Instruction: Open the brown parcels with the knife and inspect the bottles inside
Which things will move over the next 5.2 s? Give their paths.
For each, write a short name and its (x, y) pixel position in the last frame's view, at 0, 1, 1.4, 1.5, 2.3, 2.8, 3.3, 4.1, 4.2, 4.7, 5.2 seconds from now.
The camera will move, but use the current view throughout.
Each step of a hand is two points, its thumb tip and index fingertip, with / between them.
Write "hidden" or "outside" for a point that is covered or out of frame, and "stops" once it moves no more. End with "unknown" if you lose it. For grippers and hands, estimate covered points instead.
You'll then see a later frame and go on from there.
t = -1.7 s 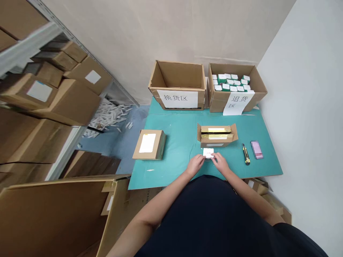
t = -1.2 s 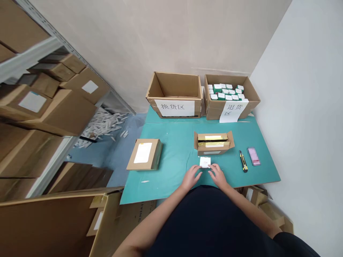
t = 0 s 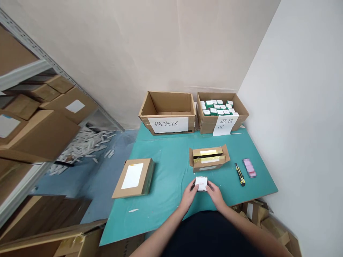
small white and green product box: (202, 183) (236, 125) (240, 99) (239, 95) (235, 99) (234, 107) (236, 108) stops
opened brown parcel with yellow tape: (209, 158) (209, 158) (209, 158) (209, 158) (209, 158) (209, 158) (209, 158) (202, 161) (202, 164) (205, 182) (216, 212)
left hand: (199, 184)/(199, 179) (236, 124)/(233, 119) (240, 97)/(239, 95) (239, 93)/(238, 91) (234, 96)/(233, 95) (234, 106)/(233, 105) (209, 122)/(206, 123) (191, 156)/(190, 157) (191, 158)/(190, 158) (195, 172)/(194, 170) (228, 207)/(224, 201)
right hand: (205, 185)/(204, 180) (244, 126)/(240, 121) (247, 99)/(244, 96) (244, 95)/(242, 91) (238, 97)/(238, 94) (236, 109)/(236, 107) (238, 129)/(234, 130) (221, 154)/(218, 155) (223, 157)/(220, 157) (236, 196)/(231, 190) outside

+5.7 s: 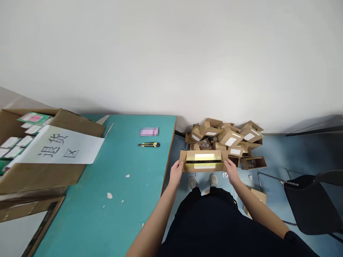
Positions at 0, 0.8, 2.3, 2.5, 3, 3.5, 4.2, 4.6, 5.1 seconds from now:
opened brown parcel with yellow tape: (204, 161) (204, 146) (204, 146) (204, 146) hidden hidden hidden hidden hidden
sealed brown parcel with white label: outside outside outside outside outside outside outside outside (104, 256)
left hand: (184, 161)/(185, 159) (186, 136)/(184, 134) (162, 198)/(164, 195) (152, 209)/(155, 205) (123, 253)/(129, 243) outside outside outside outside

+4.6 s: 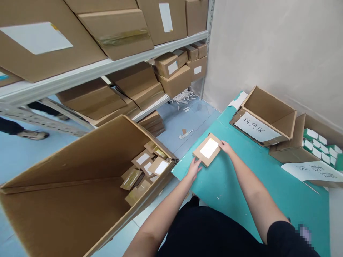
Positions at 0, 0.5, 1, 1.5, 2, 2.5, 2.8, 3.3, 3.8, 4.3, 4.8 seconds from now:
sealed brown parcel with white label: (208, 150) (220, 169) (244, 194) (249, 197) (256, 195) (254, 195) (256, 195) (249, 200) (253, 198) (257, 196) (251, 200)
left hand: (201, 158)/(197, 155) (209, 170)/(207, 163) (234, 188)/(233, 178) (240, 190)/(234, 180) (249, 183)/(245, 180) (246, 184)/(240, 178) (248, 187)/(244, 177) (244, 189)/(239, 183) (244, 185)/(239, 180) (249, 189)/(245, 177) (245, 190)/(240, 186)
right hand: (218, 143)/(219, 141) (230, 174)/(232, 173) (254, 208)/(254, 207) (264, 209)/(262, 206) (274, 207)/(265, 200) unknown

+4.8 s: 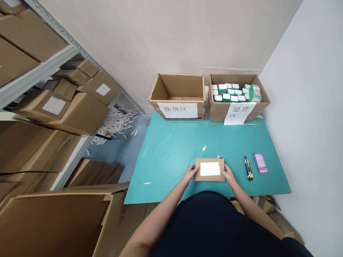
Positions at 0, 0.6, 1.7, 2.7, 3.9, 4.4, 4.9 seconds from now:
sealed brown parcel with white label: (210, 169) (210, 164) (223, 162) (220, 165) (223, 167) (223, 165) (226, 169)
left hand: (199, 166)/(198, 165) (199, 170)/(195, 162) (196, 163)/(195, 161) (195, 165)/(195, 163) (194, 166)/(194, 164) (192, 167)/(192, 164) (197, 170)/(196, 167)
right hand: (220, 168)/(221, 163) (223, 164)/(224, 160) (232, 159)/(227, 158) (229, 162)/(226, 162) (230, 160)/(227, 161) (230, 168)/(228, 162) (241, 164)/(236, 163)

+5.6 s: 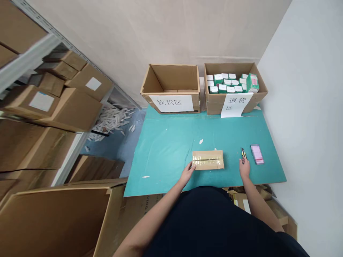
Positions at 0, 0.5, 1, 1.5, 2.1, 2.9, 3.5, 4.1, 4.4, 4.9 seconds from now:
yellow and black utility knife: (244, 158) (245, 158) (232, 163) (206, 162) (205, 162) (206, 162) (207, 161) (231, 160) (234, 161) (240, 162)
right hand: (240, 158)/(241, 156) (241, 159)/(244, 157) (229, 162)/(232, 158) (215, 166)/(208, 160) (210, 163)/(203, 160) (212, 160)/(202, 159) (215, 160)/(206, 161) (234, 159)/(225, 160) (239, 160)/(229, 160) (244, 165)/(236, 160)

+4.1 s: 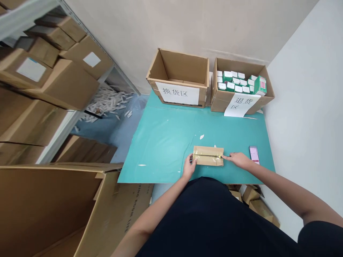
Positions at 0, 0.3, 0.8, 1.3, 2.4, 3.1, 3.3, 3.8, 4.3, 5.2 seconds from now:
yellow and black utility knife: (232, 158) (234, 159) (239, 161) (232, 162) (230, 162) (232, 164) (231, 164) (230, 166) (230, 167) (228, 172)
left hand: (196, 158)/(194, 154) (195, 159)/(193, 154) (195, 159)/(192, 152) (202, 161)/(206, 150) (203, 156)/(205, 148) stops
right hand: (233, 158)/(224, 158) (238, 160)/(227, 158) (242, 165)/(234, 159) (233, 167)/(232, 159) (230, 165)/(229, 158) (233, 166)/(232, 159) (230, 164)/(229, 158) (230, 166)/(229, 160) (231, 169)/(228, 162) (229, 175)/(227, 167)

